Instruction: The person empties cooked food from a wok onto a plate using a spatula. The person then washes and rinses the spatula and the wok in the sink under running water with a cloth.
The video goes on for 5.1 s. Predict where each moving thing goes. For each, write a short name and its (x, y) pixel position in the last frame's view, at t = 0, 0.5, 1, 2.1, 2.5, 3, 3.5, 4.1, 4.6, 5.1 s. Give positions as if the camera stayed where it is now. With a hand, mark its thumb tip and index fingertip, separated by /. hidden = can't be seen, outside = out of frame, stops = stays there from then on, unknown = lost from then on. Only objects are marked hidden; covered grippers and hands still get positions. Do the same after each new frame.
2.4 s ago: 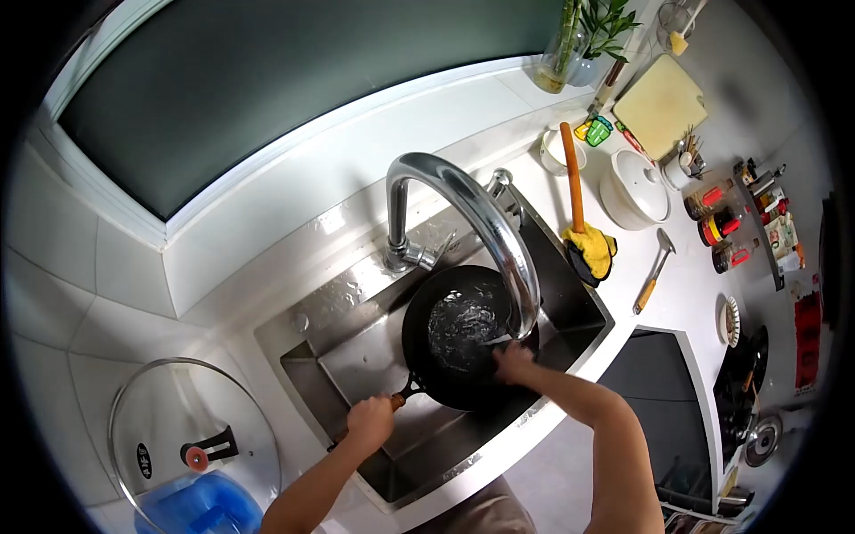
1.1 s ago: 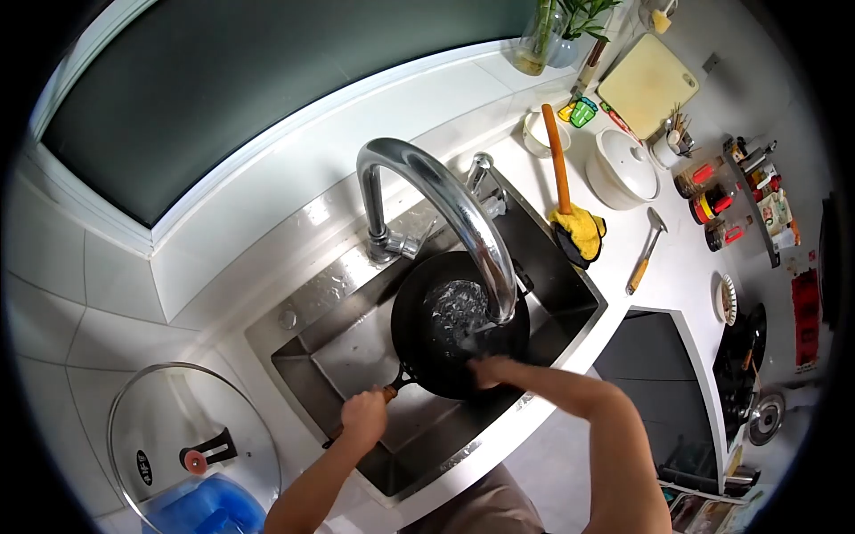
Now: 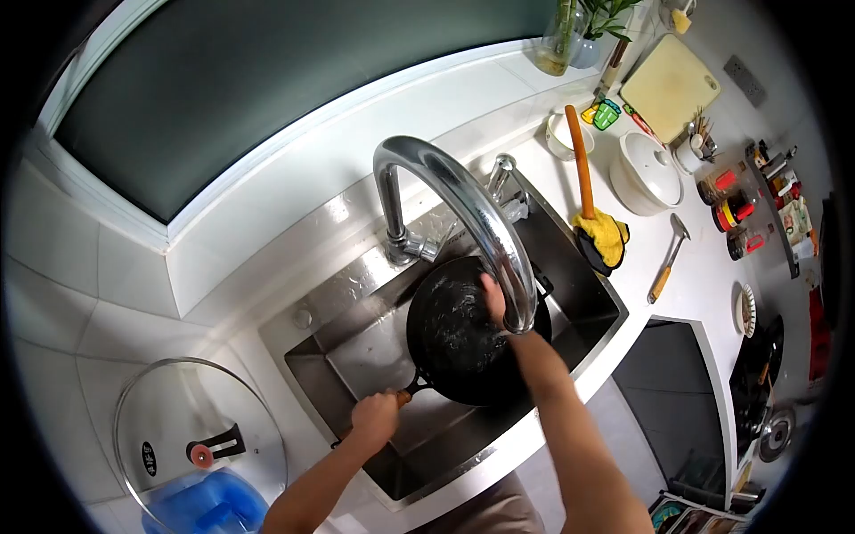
black wok with wooden handle: (473, 331) (472, 330) (473, 331) (479, 332) (484, 329) (500, 334) (517, 320) (501, 343) (521, 349) (515, 359)
gray scrubbing cloth: hidden (468, 286) (447, 284) hidden hidden (534, 347) (609, 288) (572, 306) (520, 347) (529, 248)
left hand: (389, 409)/(388, 404) (389, 410)/(388, 405) (388, 407)/(387, 403) (389, 411)/(386, 408) (405, 410)/(396, 411) (429, 425)/(412, 425) (412, 425)/(409, 415) (419, 423)/(410, 418) (415, 430)/(411, 426) (408, 437)/(406, 433)
right hand: (483, 297)/(482, 285) (468, 300)/(469, 281) (455, 295)/(456, 276) (454, 294)/(455, 277) (452, 377)/(454, 361) (540, 328)/(545, 319) (616, 286)/(620, 275) (575, 312)/(580, 273) (518, 383)/(506, 355) (520, 278)/(521, 262)

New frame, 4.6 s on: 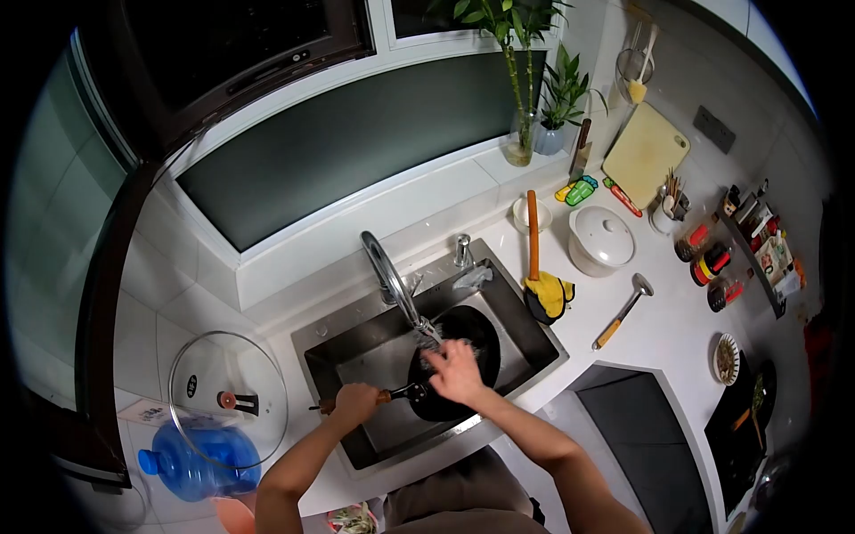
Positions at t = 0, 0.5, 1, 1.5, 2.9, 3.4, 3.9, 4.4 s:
black wok with wooden handle: (454, 363) (451, 371) (455, 361) (451, 365) (450, 370) (441, 364) (434, 365) (463, 353)
gray scrubbing cloth: (438, 351) (471, 299) (425, 352) (500, 344) hidden (485, 336) (501, 365) hidden
curved chrome faucet: (386, 271) (386, 271) (386, 271) (386, 271) (366, 279) (396, 256) stops
left hand: (374, 403)/(372, 401) (368, 408)/(368, 405) (371, 411)/(367, 411) (375, 419)/(371, 415) (384, 385)/(382, 378) (385, 415)/(379, 416) (386, 433)/(379, 427) (395, 434)/(392, 431)
right hand: (436, 375)/(428, 354) (462, 317)/(465, 307) (410, 375)/(411, 369) (491, 342)/(493, 340) (378, 355)/(381, 340) (475, 349)/(477, 332) (504, 374)/(512, 366) (519, 383)/(525, 377)

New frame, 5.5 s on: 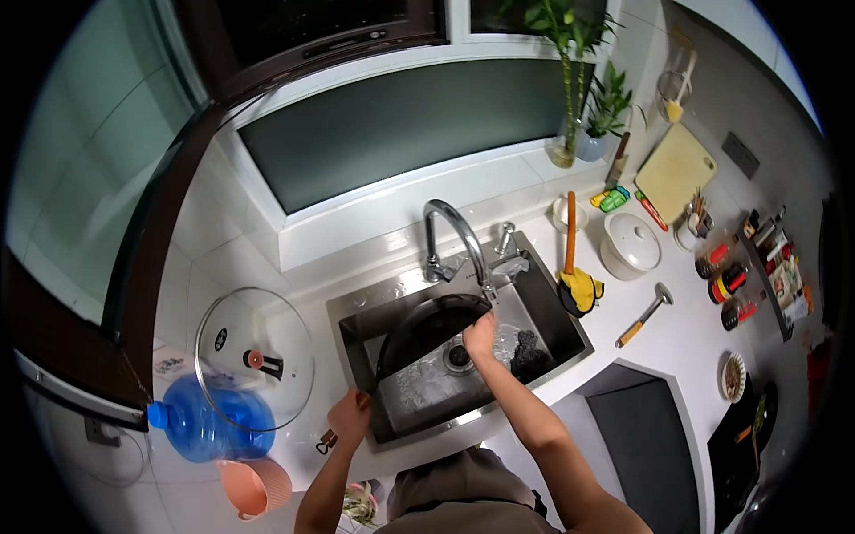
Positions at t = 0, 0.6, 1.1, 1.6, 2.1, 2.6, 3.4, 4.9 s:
black wok with wooden handle: (427, 334) (423, 349) (440, 350) (447, 353) (425, 358) (421, 370) (427, 363) (427, 363)
yellow and black cloth: (580, 291) (580, 291) (580, 291) (580, 288) (585, 318) (580, 326) (587, 316) (454, 426)
wooden rolling pin: (570, 231) (570, 231) (570, 231) (570, 231) (570, 231) (570, 231) (579, 215) (578, 218)
left hand: (364, 406)/(359, 397) (366, 409)/(360, 402) (392, 411)/(381, 405) (409, 421)/(403, 419) (407, 435)/(399, 432) (437, 414)/(421, 413) (576, 307)/(565, 309) (416, 414)/(413, 409)
right hand: (469, 312)/(468, 309) (446, 290)/(467, 272) (481, 348)/(476, 334) (576, 308)/(581, 285) (575, 342)/(588, 326) (572, 309)/(581, 298) (571, 231)/(570, 238) (464, 423)/(470, 400)

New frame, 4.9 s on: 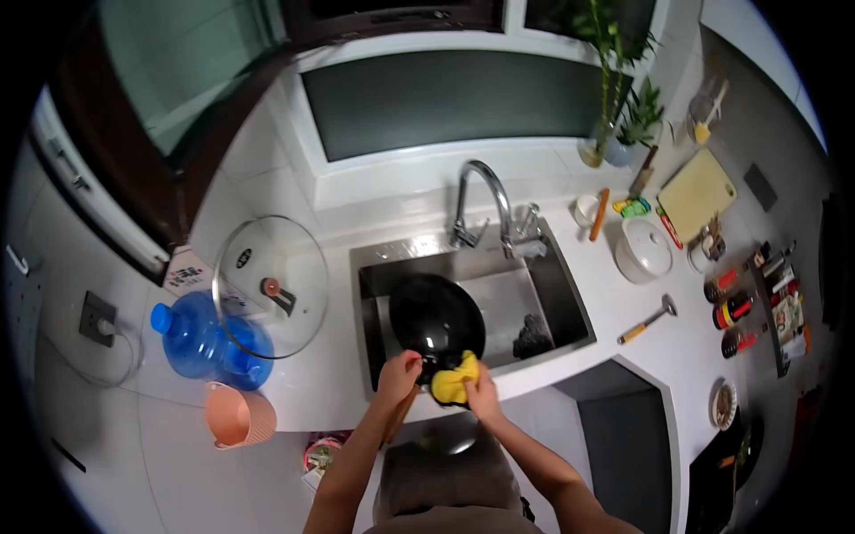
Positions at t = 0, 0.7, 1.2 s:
yellow and black cloth: (454, 380) (390, 253) (447, 262)
left hand: (419, 361)/(417, 357) (389, 329)/(388, 326) (420, 317)/(420, 314)
right hand: (463, 380)/(473, 359) (394, 259)/(384, 243) (466, 265)/(468, 261)

